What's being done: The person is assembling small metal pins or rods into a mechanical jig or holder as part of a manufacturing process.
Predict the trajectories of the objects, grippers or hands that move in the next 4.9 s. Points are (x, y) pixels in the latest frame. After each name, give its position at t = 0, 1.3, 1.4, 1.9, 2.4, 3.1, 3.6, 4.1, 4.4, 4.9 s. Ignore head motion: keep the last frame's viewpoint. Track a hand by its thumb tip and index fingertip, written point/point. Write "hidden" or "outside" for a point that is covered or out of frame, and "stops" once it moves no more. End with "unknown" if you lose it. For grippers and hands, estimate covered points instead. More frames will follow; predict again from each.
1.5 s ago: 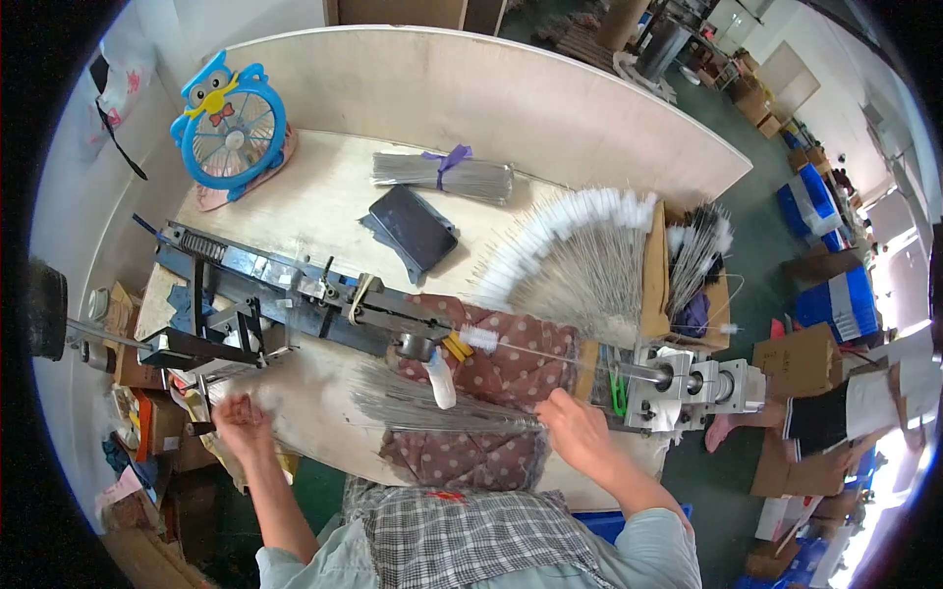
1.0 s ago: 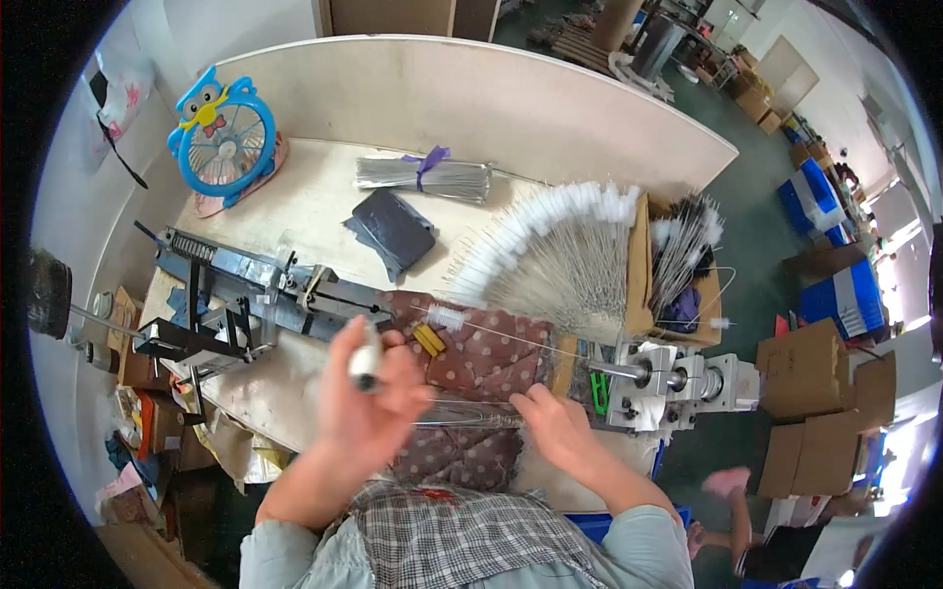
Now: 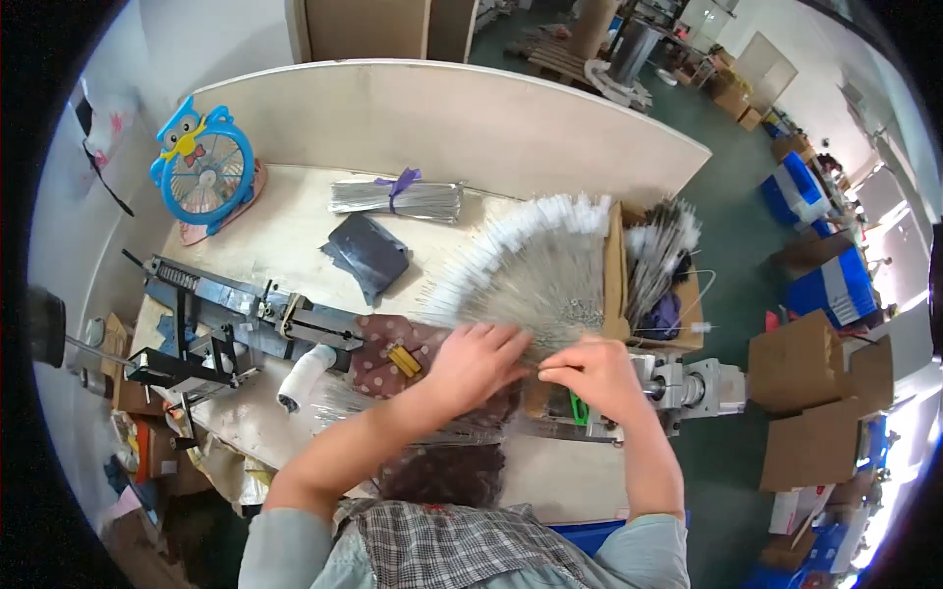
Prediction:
white lever handle: (305, 377) (356, 386) (366, 383) (369, 397) stops
yellow bristle clip: (404, 361) (404, 361) (402, 366) (396, 391) (440, 357) (395, 337) (395, 352) (388, 345) stops
wire stem brush: (532, 367) (478, 370) (474, 364) (440, 354) hidden hidden hidden hidden hidden hidden
white bristle tuft: hidden hidden hidden hidden (417, 365) (382, 345) (367, 353) (363, 349) (376, 359) (369, 357)
left hand: (509, 362)/(514, 348) (391, 394)/(383, 397) (385, 398)/(370, 395) (236, 387)/(247, 389) (423, 376)/(435, 380) (387, 353)/(399, 357) (366, 348)/(403, 350) (379, 355)/(393, 354) (391, 355)/(397, 356) (386, 354)/(396, 359)
right hand: (545, 370)/(546, 363) (408, 377)/(407, 357) (405, 378)/(410, 363) (412, 397)/(416, 383) (465, 360)/(462, 343) (414, 345)/(417, 334) (398, 363)/(404, 337) (407, 362)/(400, 346) (415, 367)/(409, 348) (414, 364)/(410, 346)

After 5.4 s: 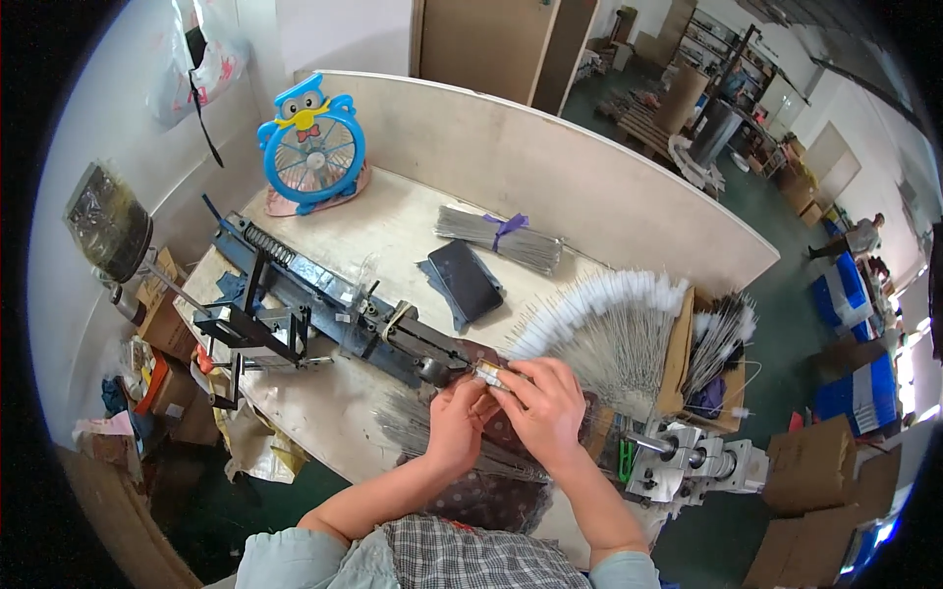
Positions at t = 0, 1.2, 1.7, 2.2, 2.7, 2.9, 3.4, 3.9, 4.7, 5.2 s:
white lever handle: (452, 413) (452, 413) (452, 413) (452, 413) (461, 413) (410, 382) stops
wire stem brush: hidden (520, 393) (550, 406) (550, 406) (550, 406) (550, 406) (528, 411) hidden hidden hidden
wire stem brush: hidden hidden hidden hidden hidden hidden (630, 314) (594, 393) (601, 402) (581, 414)
white bristle tuft: (489, 377) (505, 378) (516, 391) (516, 391) (516, 391) (516, 391) (500, 404) hidden hidden hidden
left hand: (479, 376)/(484, 384) (444, 369)/(482, 378) (280, 384)/(292, 380) (238, 387)/(250, 389) (462, 391)/(476, 402) (415, 395)/(441, 415) (596, 424)/(599, 417) (515, 436)/(526, 425) (578, 368)/(595, 379) (563, 383)/(582, 403)
right hand: (502, 392)/(507, 375) (528, 405)/(532, 394) (529, 473)/(528, 461) (546, 466)/(547, 463) (553, 476)/(551, 460) (581, 475)/(582, 457) (638, 405)/(639, 393) (611, 404)/(608, 400) (610, 410)/(610, 404) (585, 422)/(585, 412)

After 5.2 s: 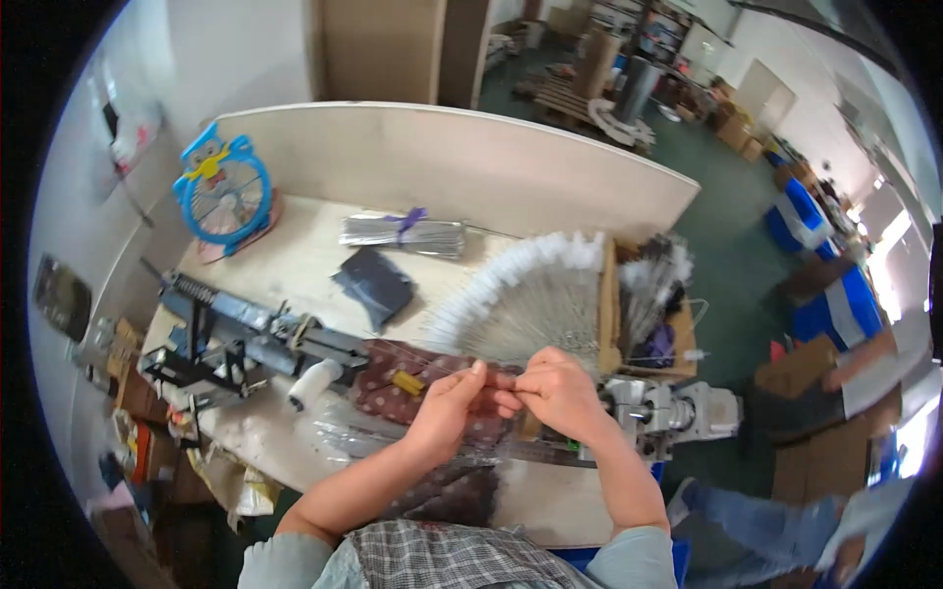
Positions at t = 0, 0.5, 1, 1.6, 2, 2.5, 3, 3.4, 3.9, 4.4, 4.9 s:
white lever handle: (312, 383) (329, 387) (384, 415) (380, 407) stops
yellow bristle clip: (407, 383) (407, 383) (407, 383) (425, 393) (431, 395) (433, 418) (461, 372) (469, 402) (416, 369) (404, 368) (408, 366)
wire stem brush: (508, 390) (483, 385) (414, 368) (461, 378) (461, 378) (461, 378) hidden hidden hidden hidden hidden
white bristle tuft: hidden hidden hidden hidden hidden hidden (424, 379) (448, 371) (397, 365) stops
left hand: (475, 362)/(504, 379) (335, 372)/(365, 384) (398, 394)/(400, 403) (258, 415)/(265, 416) (242, 420)/(252, 418) (270, 387)/(281, 393) (420, 392)/(432, 401) (443, 382)/(454, 388) (403, 373)/(418, 383) (372, 366)/(403, 366) (403, 374)/(410, 369)
right hand: (513, 397)/(512, 388) (392, 368)/(397, 364) (423, 381)/(423, 371) (429, 402)/(435, 393) (434, 405)/(443, 394) (447, 425)/(448, 410) (477, 381)/(475, 367) (487, 401)/(480, 384) (426, 365)/(429, 359) (402, 379)/(407, 354) (427, 384)/(419, 367)

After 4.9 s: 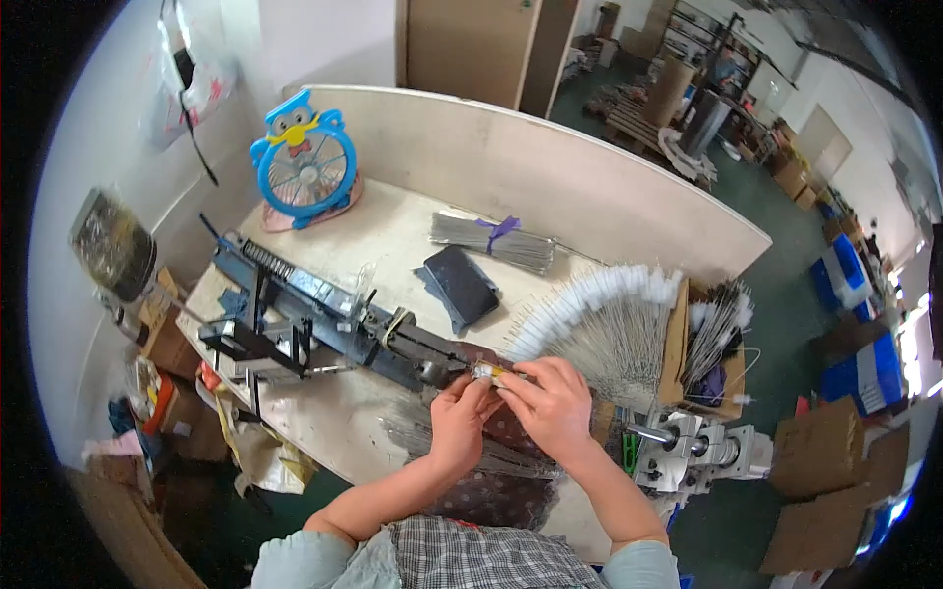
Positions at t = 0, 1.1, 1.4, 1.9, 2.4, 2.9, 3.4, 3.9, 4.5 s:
wire stem brush: hidden hidden hidden hidden (512, 397) (544, 396) (544, 396) (544, 396) (583, 430)
white bristle tuft: (483, 373) (487, 376) (489, 377) (479, 372) (487, 382) (504, 379) (504, 379) (504, 379) hidden
black dispenser lever: (246, 415) (246, 415) (246, 415) (246, 415) (246, 415) (246, 415) (215, 386) (237, 418) (237, 418)
left hand: (483, 381)/(489, 376) (485, 380)/(488, 377) (474, 378)/(485, 379) (479, 375)/(485, 383) (437, 372)/(476, 382) (440, 405)/(450, 392) (207, 382)/(220, 392) (464, 414)/(466, 409) (589, 441)/(583, 435)
right hand: (507, 394)/(504, 377) (506, 393)/(508, 376) (505, 392)/(509, 373) (498, 388)/(500, 368) (520, 408)/(524, 393) (530, 456)/(535, 456) (552, 464)/(548, 463) (556, 467)/(551, 459) (664, 406)/(661, 386)

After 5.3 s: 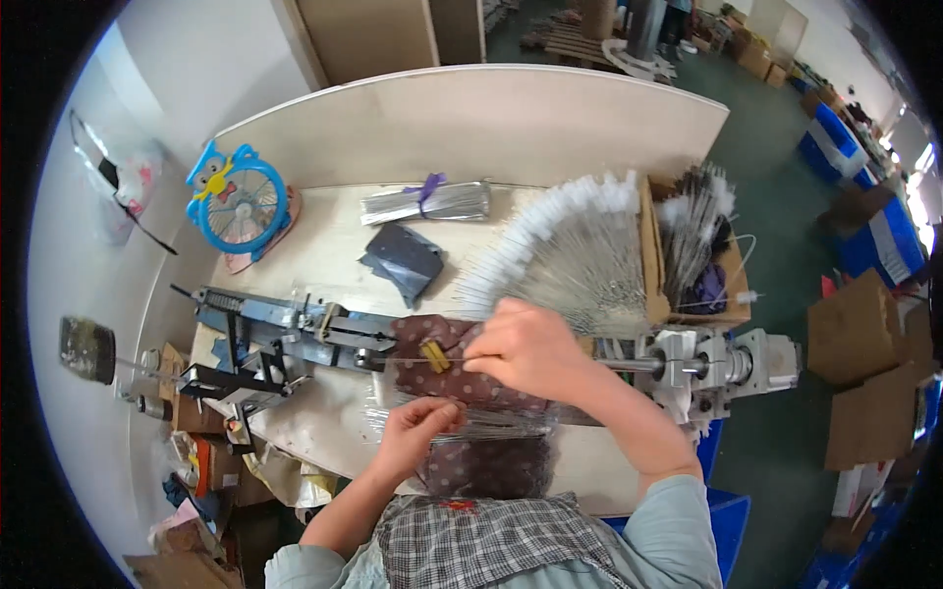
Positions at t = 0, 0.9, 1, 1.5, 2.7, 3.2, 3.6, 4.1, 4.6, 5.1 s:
white lever handle: (380, 390) (421, 397) (406, 385) (412, 389) (412, 389) hidden hidden hidden hidden hidden
yellow bristle clip: (435, 355) (435, 355) (435, 355) (434, 372) (497, 352) (461, 348) (431, 348) (416, 349) (429, 346) (433, 346)
wire stem brush: (460, 359) (445, 347) (476, 351) (476, 351) hidden hidden hidden hidden hidden (476, 352)
left hand: (448, 405)/(457, 404) (423, 376)/(429, 382) (426, 383)/(428, 381) (292, 397)/(306, 400) (495, 360)/(504, 358) (434, 353)/(441, 355) (422, 355)/(439, 360) (395, 350)/(423, 339) (427, 351)/(435, 348) (430, 351)/(438, 348)
right hand: (477, 368)/(479, 359) (447, 367)/(445, 354) (455, 387)/(453, 375) (443, 383)/(451, 372) (517, 352)/(513, 337) (488, 350)/(484, 337) (445, 341)/(447, 333) (421, 365)/(425, 333) (465, 365)/(466, 335) (488, 362)/(489, 356)

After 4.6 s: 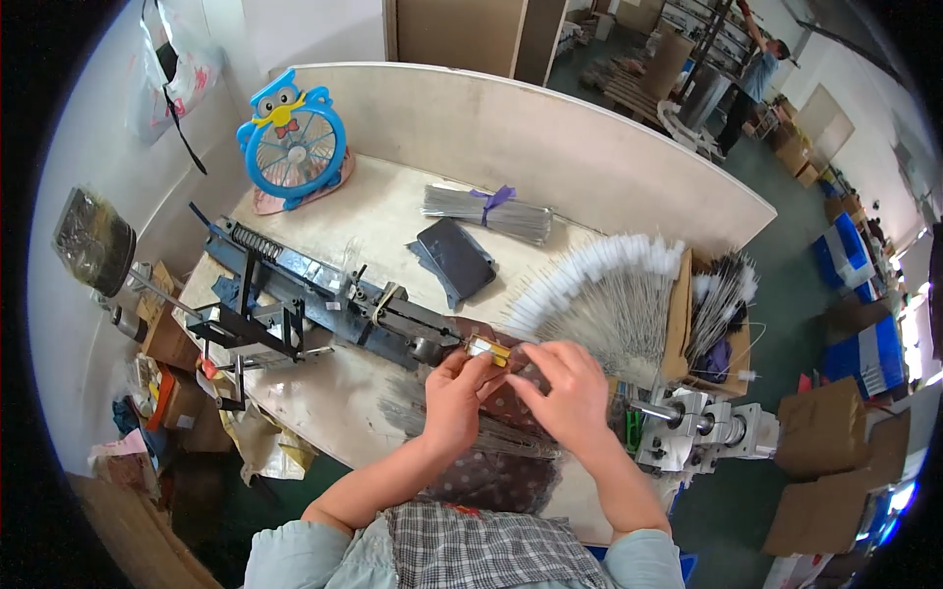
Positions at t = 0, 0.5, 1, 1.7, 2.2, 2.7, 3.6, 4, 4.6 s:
white bristle tuft: (479, 348) (480, 347) (488, 349) stops
left hand: (483, 355)/(489, 353) (486, 356)/(491, 354) (442, 343)/(482, 350) (487, 356)/(488, 355) (485, 360)/(489, 357) (463, 351)/(487, 350) (489, 357)/(489, 351) (481, 358)/(485, 353) (450, 346)/(486, 346)
right hand: (520, 378)/(531, 350) (541, 380)/(544, 375) (483, 362)/(503, 332) (510, 370)/(508, 352) (508, 370)/(513, 344) (496, 368)/(499, 347) (509, 369)/(510, 350) (503, 370)/(505, 348) (526, 378)/(532, 363)

